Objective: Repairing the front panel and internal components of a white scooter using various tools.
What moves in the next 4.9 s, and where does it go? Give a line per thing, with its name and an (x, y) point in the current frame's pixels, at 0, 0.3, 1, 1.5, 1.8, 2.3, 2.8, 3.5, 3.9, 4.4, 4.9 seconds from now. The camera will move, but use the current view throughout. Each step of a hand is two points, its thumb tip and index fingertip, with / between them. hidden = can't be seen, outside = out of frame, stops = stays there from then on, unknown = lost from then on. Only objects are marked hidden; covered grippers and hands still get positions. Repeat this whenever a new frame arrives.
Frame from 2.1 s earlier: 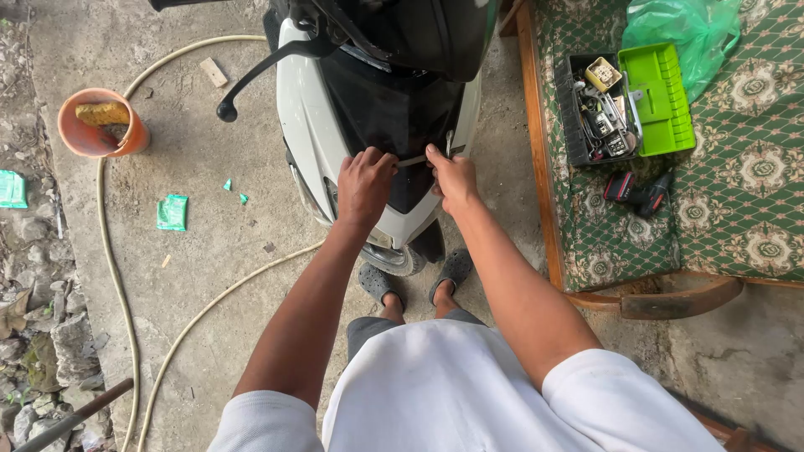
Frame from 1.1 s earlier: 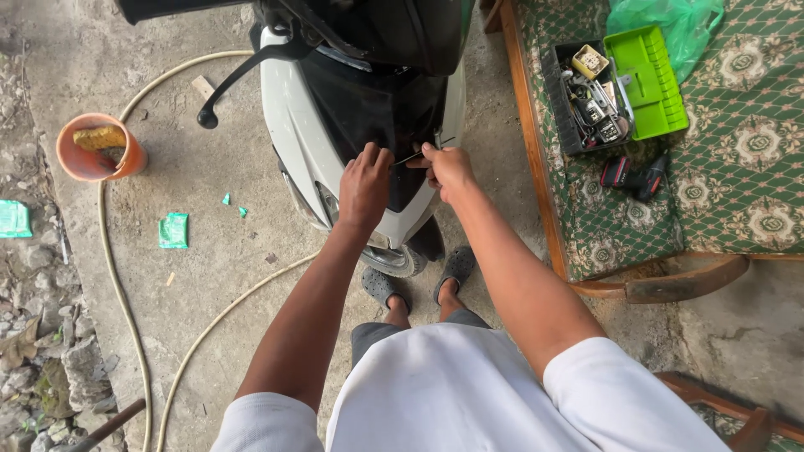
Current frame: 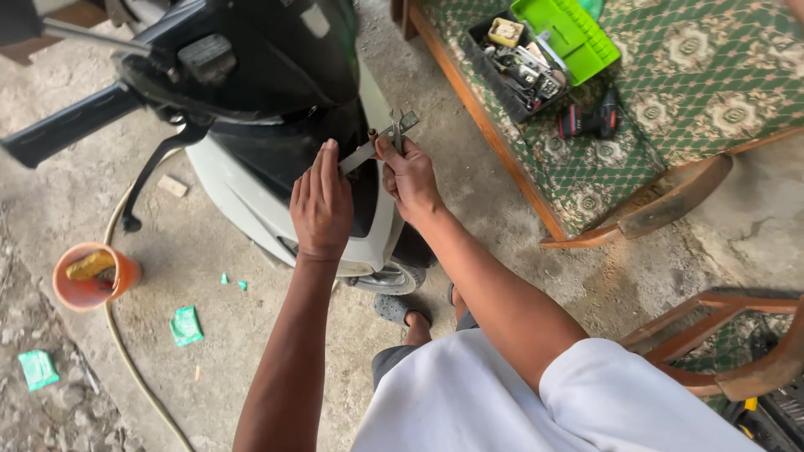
flat metal bracket strip: (373, 146) (419, 122) (590, 143) (626, 152) (619, 152) (617, 154) (601, 145) stops
small metal wrench: (398, 133) (448, 113) (634, 130) (661, 139) (649, 142) (642, 149) (637, 158) (606, 159) stops
black scooter front cover panel: (301, 163) (301, 163) (301, 163) (301, 163) (301, 163) (301, 163) (301, 163) (301, 163) (301, 163) (330, 188) (323, 210)
left hand: (335, 171)/(328, 139) (388, 142)/(386, 99) (603, 142)/(596, 114) (628, 146)/(629, 137) (617, 141)/(622, 134) (616, 141)/(621, 134) (604, 145)/(610, 132) (470, 102)/(463, 88) (302, 164)/(264, 159) (251, 151)/(215, 185) (235, 191)/(247, 191)
right hand: (383, 138)/(379, 146) (440, 116)/(434, 124) (632, 131)/(628, 127) (657, 138)/(652, 140) (644, 142)/(641, 142) (643, 144)/(640, 154) (634, 156)/(629, 165) (538, 99)/(540, 96) (412, 141)/(405, 141) (366, 137)/(359, 142) (367, 163)/(359, 164)

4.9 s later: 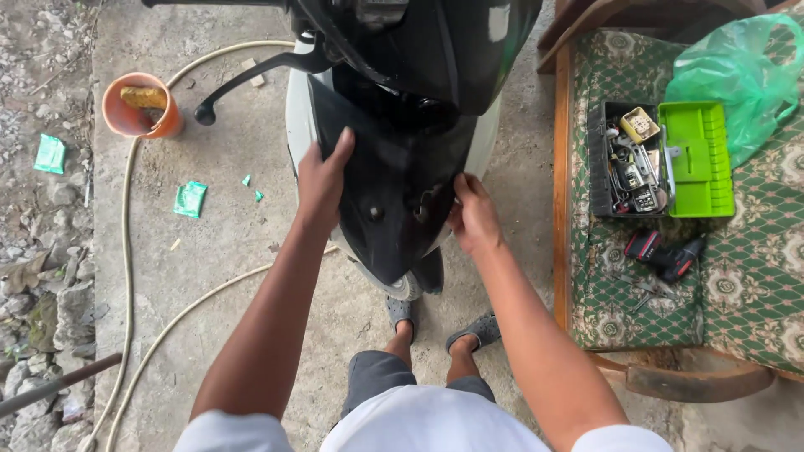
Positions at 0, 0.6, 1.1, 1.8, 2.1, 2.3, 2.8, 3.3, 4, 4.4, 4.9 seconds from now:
black scooter front cover panel: (394, 188) (598, 239) (592, 241) (596, 245) (604, 242) (599, 243) (594, 244) (601, 252) (603, 243) (609, 244) (620, 260)
left hand: (348, 132)/(353, 135) (368, 180)/(386, 136) (363, 163)/(392, 145) (367, 158)/(379, 149) (360, 168)/(379, 164) (356, 169)/(382, 159) (357, 174)/(375, 161) (389, 224)/(400, 192) (388, 228)/(396, 191) (389, 230)/(394, 195) (386, 223)/(389, 191)
right hand: (460, 176)/(451, 172) (654, 252)/(642, 236) (651, 253)/(644, 243) (656, 257)/(649, 248) (665, 259)/(654, 246) (664, 258)/(655, 247) (656, 259)/(647, 249) (664, 267)/(652, 262) (668, 259)/(654, 252) (676, 264)/(661, 252) (681, 291)/(669, 282)

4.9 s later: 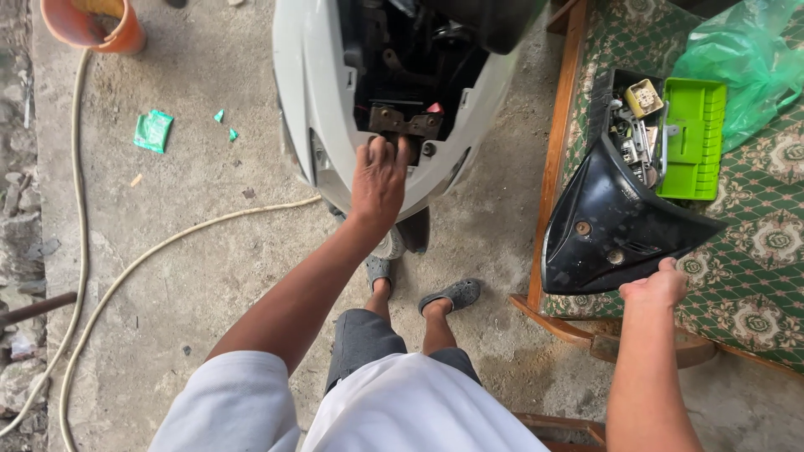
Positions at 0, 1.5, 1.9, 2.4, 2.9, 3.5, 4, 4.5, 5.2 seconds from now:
black scooter front cover panel: (616, 226) hidden (654, 241) (649, 211) stops
left hand: (391, 172)/(398, 136) (480, 162)/(479, 134) (449, 119)/(447, 88) (335, 50)/(308, 28) (320, 7)/outside (326, 6)/outside (342, 11)/outside (356, 16)/outside (345, 18)/outside

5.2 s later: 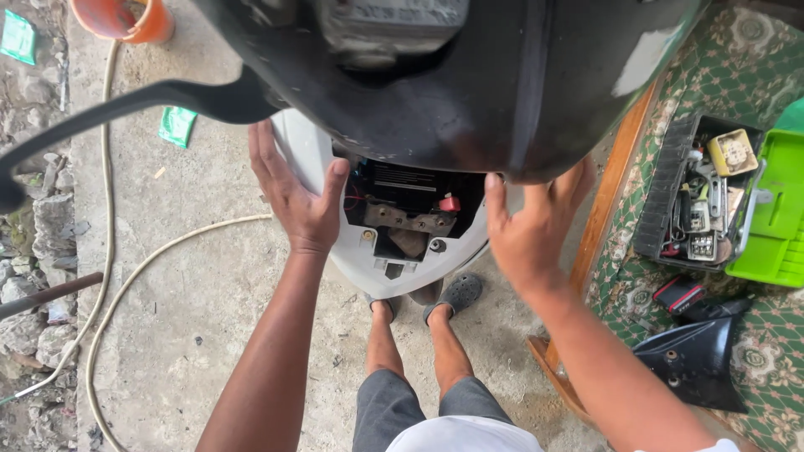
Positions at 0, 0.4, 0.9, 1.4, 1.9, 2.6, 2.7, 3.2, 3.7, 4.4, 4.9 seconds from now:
left hand: (346, 164)/(262, 121) (299, 158)/(260, 122) (297, 159)/(256, 127) (299, 163)/(256, 126) (293, 163)/(257, 126) (280, 170)/(247, 133) (280, 170)/(246, 135) (278, 173)/(241, 139) stops
right hand: (487, 182)/(500, 164) (393, 205)/(391, 195) (365, 189)/(365, 174) (362, 188)/(361, 184) (351, 192)/(360, 187) (359, 197)/(350, 179) (363, 200)/(353, 176) (370, 193)/(367, 170) (349, 214)/(352, 162) (351, 195)/(357, 151) (361, 189)/(370, 179)

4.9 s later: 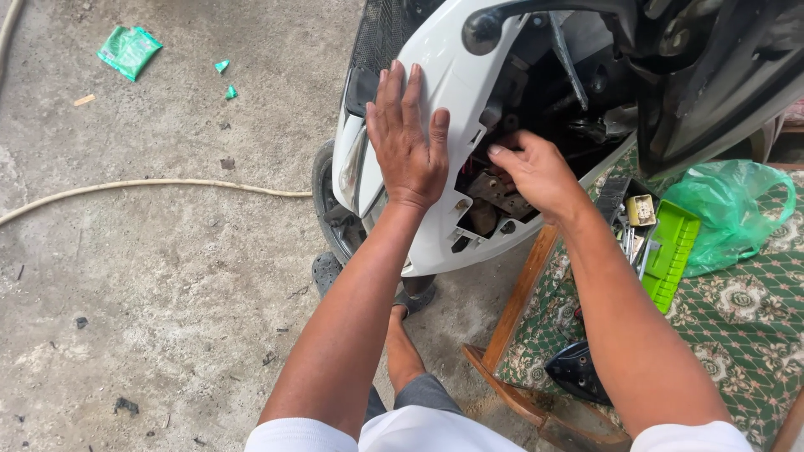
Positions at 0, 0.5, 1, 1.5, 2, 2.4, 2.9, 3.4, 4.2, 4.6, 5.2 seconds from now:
left hand: (446, 111)/(416, 67) (449, 116)/(422, 71) (464, 124)/(434, 78) (469, 130)/(432, 84) (481, 154)/(429, 94) (473, 161)/(427, 104) (481, 158)/(454, 96) (473, 163)/(468, 77) (476, 125)/(432, 83) (431, 128)/(410, 109) (401, 133)/(378, 116)
right hand: (490, 151)/(490, 147) (511, 194)/(515, 191) (489, 229)/(510, 224) (497, 227)/(519, 220) (505, 245)/(519, 230) (502, 240)/(518, 229) (507, 243)/(522, 229) (563, 219)/(577, 211) (569, 177)/(608, 169) (557, 178)/(598, 172) (557, 181)/(594, 170)

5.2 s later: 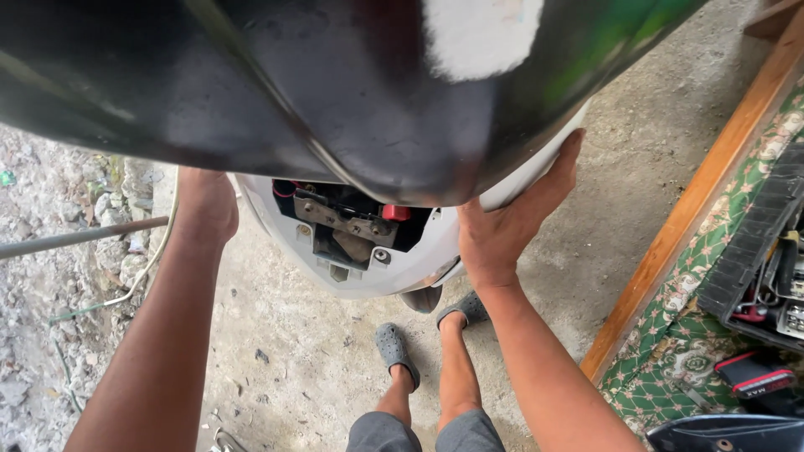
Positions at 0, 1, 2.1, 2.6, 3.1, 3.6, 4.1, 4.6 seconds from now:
left hand: (231, 136)/(228, 116) (245, 111)/(202, 69) (235, 97)/(189, 56) (241, 87)/(199, 44) (242, 90)/(201, 48) (247, 92)/(207, 51) (238, 91)/(199, 52) (231, 92)/(183, 49)
right hand: (452, 180)/(577, 147) (477, 184)/(592, 149) (492, 176)/(600, 142) (499, 165)/(601, 142) (502, 167)/(585, 142) (501, 172)/(583, 146) (489, 170)/(602, 137) (485, 174)/(602, 136)

